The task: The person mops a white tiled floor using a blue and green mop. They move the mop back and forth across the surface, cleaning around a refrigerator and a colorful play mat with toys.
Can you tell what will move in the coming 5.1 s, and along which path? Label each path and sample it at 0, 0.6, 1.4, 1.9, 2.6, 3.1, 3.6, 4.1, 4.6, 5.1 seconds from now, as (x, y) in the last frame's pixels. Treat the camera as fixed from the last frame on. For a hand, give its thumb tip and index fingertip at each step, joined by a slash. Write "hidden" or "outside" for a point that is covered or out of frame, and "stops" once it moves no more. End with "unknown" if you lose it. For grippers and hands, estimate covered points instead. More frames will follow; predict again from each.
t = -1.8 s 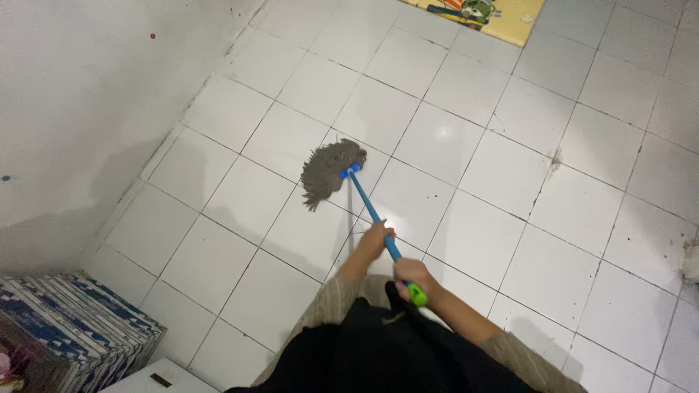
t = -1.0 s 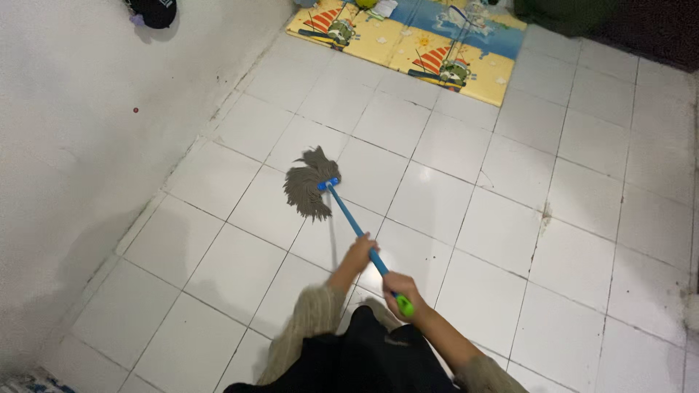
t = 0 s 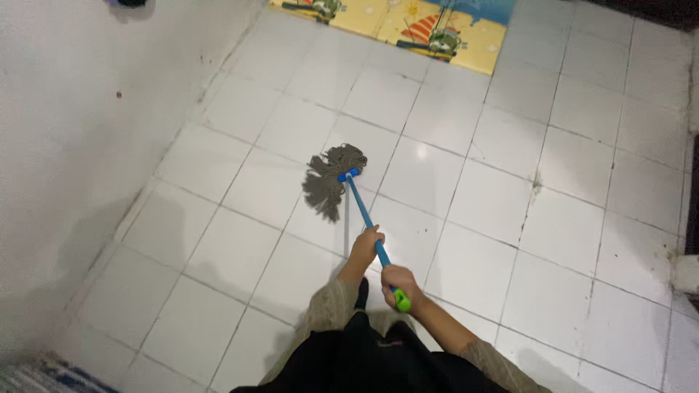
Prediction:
blue and green string mop: (349, 179) (357, 151) (367, 223) (374, 141) (407, 213) (414, 202) (430, 120) (440, 190) (452, 222) (484, 161)
left hand: (382, 238)/(383, 240) (394, 220)/(396, 219) (401, 299)/(403, 297) (381, 211)/(381, 211) (435, 271)/(438, 267) (417, 257)/(414, 257) (427, 167)/(425, 164) (437, 238)/(437, 232) (431, 274)/(430, 274) (460, 211)/(457, 207)
right hand: (385, 287)/(391, 288) (397, 253)/(404, 256) (408, 357)/(421, 362) (365, 248)/(370, 248) (451, 307)/(456, 313) (404, 298)/(409, 304) (410, 161)/(416, 168) (443, 232)/(446, 240) (421, 305)/(427, 311) (449, 208)/(454, 214)

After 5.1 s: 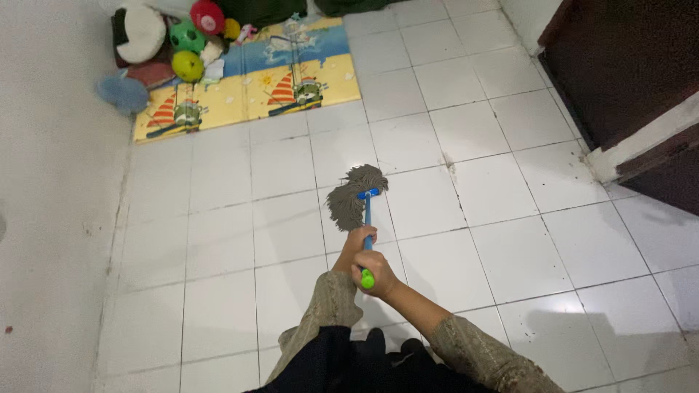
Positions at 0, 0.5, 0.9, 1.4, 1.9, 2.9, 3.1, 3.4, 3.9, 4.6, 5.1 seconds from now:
blue and green string mop: (368, 198) (367, 216) (410, 292) (414, 223) (393, 162) (446, 301) (444, 292) (429, 234) (413, 197) (459, 252) (474, 290)
left hand: (379, 244)/(375, 242) (387, 269)/(383, 264) (433, 336)/(429, 333) (428, 276)/(428, 272) (406, 206)/(403, 202) (481, 347)/(480, 348) (474, 341)/(472, 343) (445, 281)/(445, 280) (428, 225)/(426, 218) (474, 300)/(472, 300) (496, 333)/(496, 331)
right hand: (356, 265)/(363, 269) (373, 300)/(379, 305) outside (427, 318)/(433, 322) (391, 221)/(396, 225) outside outside (455, 331)/(463, 334) (421, 235)/(427, 237) (496, 358)/(507, 362) outside

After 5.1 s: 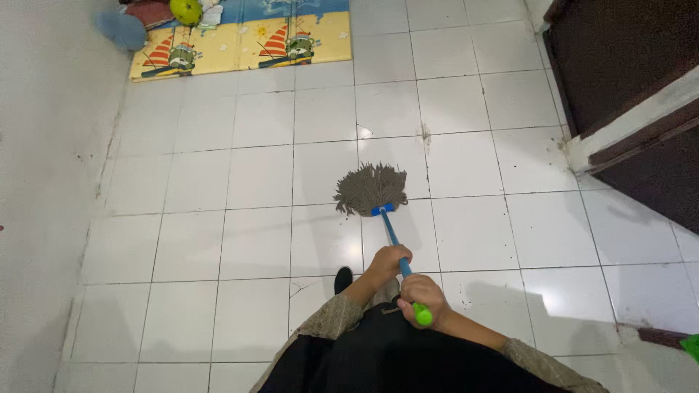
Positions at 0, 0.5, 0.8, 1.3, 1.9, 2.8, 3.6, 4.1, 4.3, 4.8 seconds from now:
blue and green string mop: (383, 212) (373, 158) (372, 167) (378, 185) (366, 204) (366, 202) (366, 202) (369, 206) stops
left hand: (408, 262)/(407, 260) (387, 201)/(386, 197) (387, 217)/(385, 211) (394, 232)/(394, 226) (390, 243)/(384, 242) (385, 243)/(383, 235) (384, 240)/(384, 232) (387, 247)/(389, 235) stops
right hand: (401, 295)/(409, 300) (367, 215)/(375, 217) (368, 236)/(375, 239) (375, 255)/(383, 258) (365, 267)/(370, 270) (357, 261)/(365, 262) (360, 253)/(367, 255) (370, 260)/(380, 260) stops

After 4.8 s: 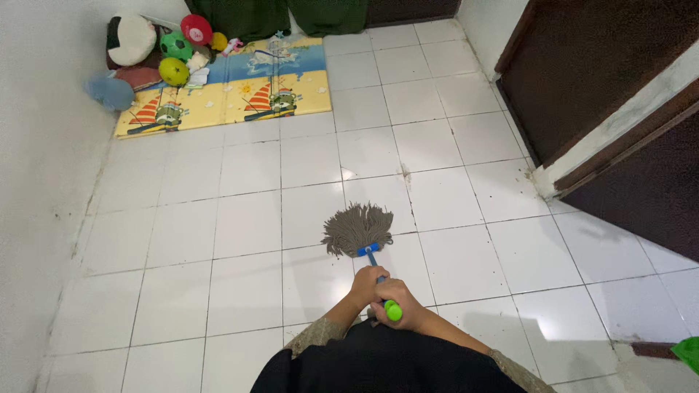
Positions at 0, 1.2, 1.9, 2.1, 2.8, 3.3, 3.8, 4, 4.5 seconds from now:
left hand: (387, 291)/(387, 280) (389, 295)/(387, 283) (388, 293)/(387, 282) (388, 291)/(386, 282) (388, 294)/(387, 283) (387, 295)/(386, 284) (390, 290)/(390, 282) (389, 303)/(393, 293) (399, 274)/(408, 272)
right hand: (374, 308)/(383, 307) (375, 313)/(383, 313) (373, 312)/(382, 311) (374, 310)/(382, 311) (374, 310)/(381, 310) (373, 308)/(380, 309) (376, 312)/(386, 307) (381, 337)/(390, 323) (426, 253)/(423, 244)

